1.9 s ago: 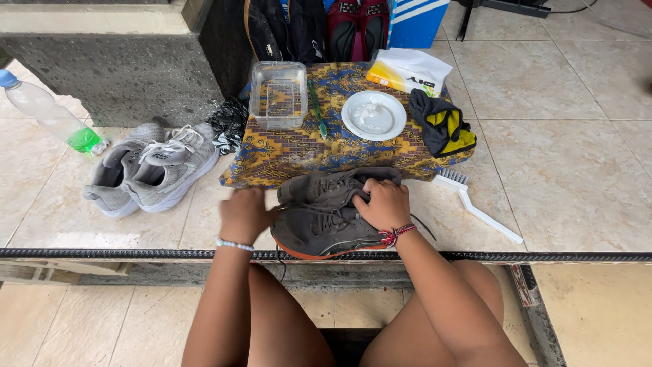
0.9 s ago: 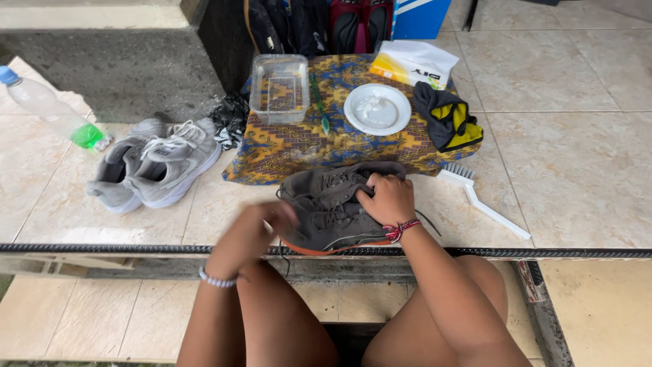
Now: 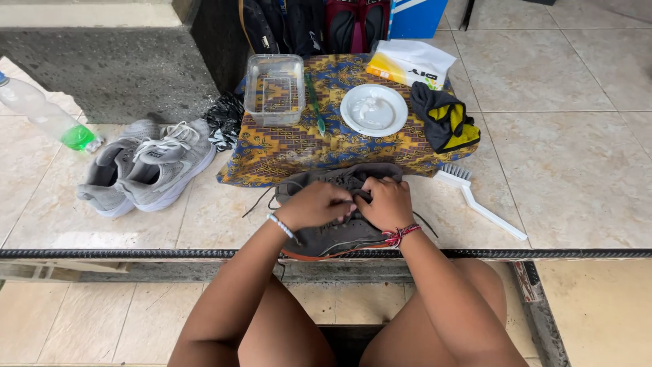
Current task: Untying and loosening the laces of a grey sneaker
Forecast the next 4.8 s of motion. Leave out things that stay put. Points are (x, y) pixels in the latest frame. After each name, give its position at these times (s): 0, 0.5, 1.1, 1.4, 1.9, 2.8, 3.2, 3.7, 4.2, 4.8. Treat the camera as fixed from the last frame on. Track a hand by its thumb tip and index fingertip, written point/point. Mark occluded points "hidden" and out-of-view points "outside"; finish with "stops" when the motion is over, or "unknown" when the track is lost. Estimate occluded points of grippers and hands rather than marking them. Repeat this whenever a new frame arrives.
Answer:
left hand: (351, 207)/(352, 213) (337, 219)/(346, 214) (341, 228)/(347, 225) (341, 236)/(347, 226) (349, 223)/(353, 219) (342, 233)/(349, 233) (342, 238)/(344, 229) (327, 227)/(338, 227) (337, 232)/(348, 235) (340, 223)/(348, 226)

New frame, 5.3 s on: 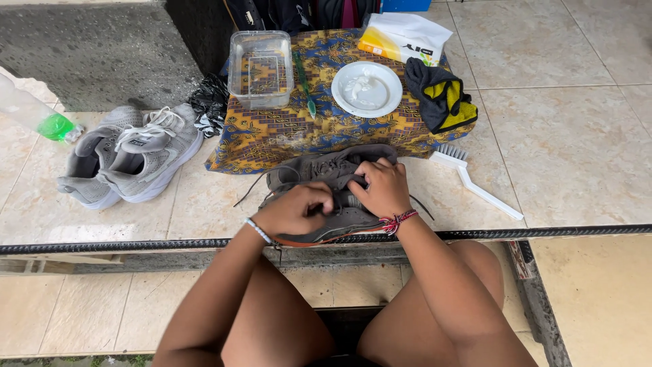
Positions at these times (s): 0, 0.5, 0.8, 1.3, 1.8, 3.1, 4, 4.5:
dark grey laced sneaker with orange sole: (330, 215) (328, 212) (323, 204) (323, 197) (329, 196) (326, 200) stops
left hand: (323, 217)/(324, 215) (326, 189)/(319, 204) (333, 207)/(316, 222) (315, 202)/(294, 221) (290, 165)/(255, 184) (251, 229)/(233, 234) (338, 191)/(321, 182) (333, 187)/(333, 186)

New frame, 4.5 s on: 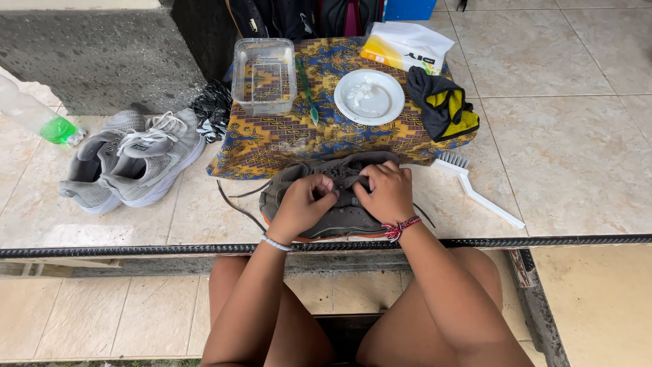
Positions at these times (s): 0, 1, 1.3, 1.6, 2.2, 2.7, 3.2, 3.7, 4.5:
left hand: (333, 195)/(333, 194) (279, 206)/(274, 191) (276, 197)/(235, 181) (289, 193)/(295, 181) (219, 169)/(239, 196) (260, 202)/(259, 219) (331, 237)/(325, 193) stops
right hand: (359, 186)/(363, 180) (332, 204)/(327, 208) (327, 198)/(323, 197) (331, 206)/(323, 194) (331, 193)/(326, 193) (343, 168)/(334, 191) (334, 206)/(341, 190) (360, 183)/(348, 145) (405, 149)/(407, 151)

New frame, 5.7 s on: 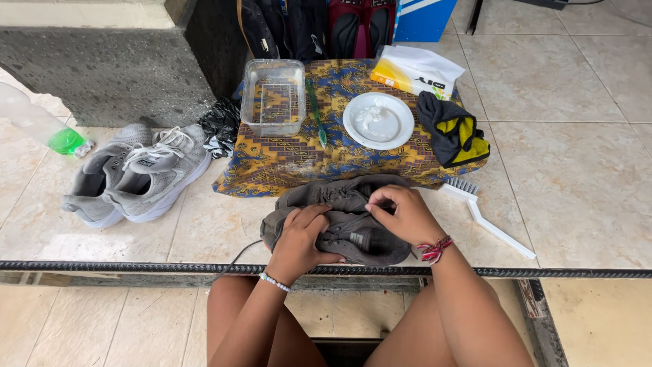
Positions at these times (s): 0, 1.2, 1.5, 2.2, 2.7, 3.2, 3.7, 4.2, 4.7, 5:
left hand: (340, 254)/(325, 233) (321, 229)/(320, 234) (326, 230)/(323, 221) (296, 232)/(305, 231) (282, 202)/(283, 231) (276, 215)/(272, 220) (267, 210)/(265, 228) (242, 200)/(264, 185) (255, 214)/(262, 210) (258, 219)/(237, 192)
right hand: (372, 211)/(370, 207) (365, 222)/(354, 207) (364, 215)/(357, 204) (365, 211)/(360, 201) (359, 211)/(355, 202) (362, 208)/(352, 200) (362, 216)/(350, 208) (370, 211)/(356, 204) (373, 208)/(362, 200) (373, 208)/(362, 200)

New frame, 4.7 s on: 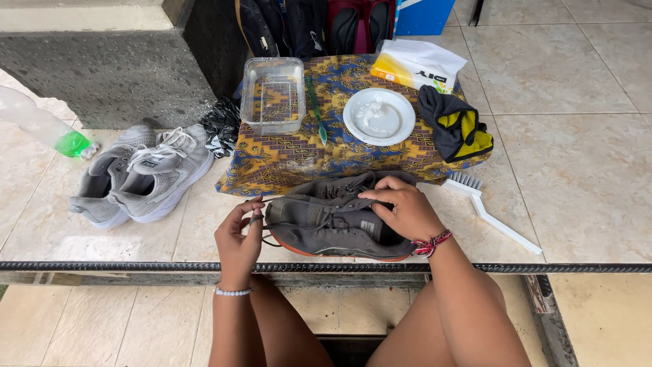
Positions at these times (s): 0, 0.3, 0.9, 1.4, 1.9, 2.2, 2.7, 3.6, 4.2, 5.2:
left hand: (257, 212)/(264, 208) (259, 217)/(239, 191) (325, 217)/(331, 195) (250, 214)/(256, 193) (338, 236)/(340, 229) (345, 234)/(336, 229) (349, 230)/(333, 231) (334, 238)/(333, 240) (333, 230)/(330, 229) (341, 241)/(343, 243)

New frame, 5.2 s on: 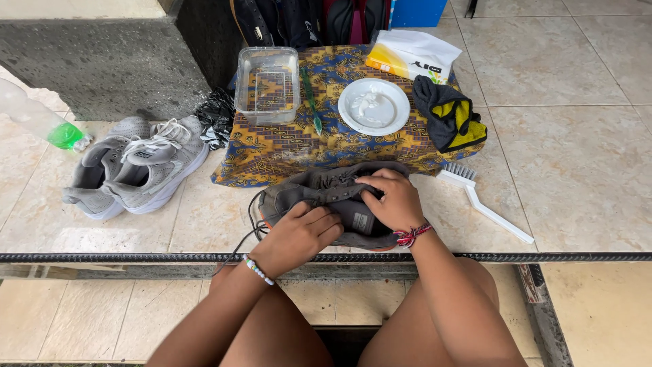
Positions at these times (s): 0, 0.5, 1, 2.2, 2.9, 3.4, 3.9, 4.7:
left hand: (335, 228)/(336, 230) (323, 220)/(329, 204) (314, 218)/(320, 217) (347, 221)/(347, 210) (337, 217)/(335, 201) (337, 221)/(337, 190) (336, 222)/(333, 192) (339, 219)/(332, 191)
right hand: (366, 193)/(357, 181) (364, 191)/(355, 180) (365, 187)/(355, 175) (372, 188)/(363, 176) (339, 210)/(336, 212) (355, 186)/(364, 172) (364, 192)/(374, 194) (360, 198)/(371, 222)

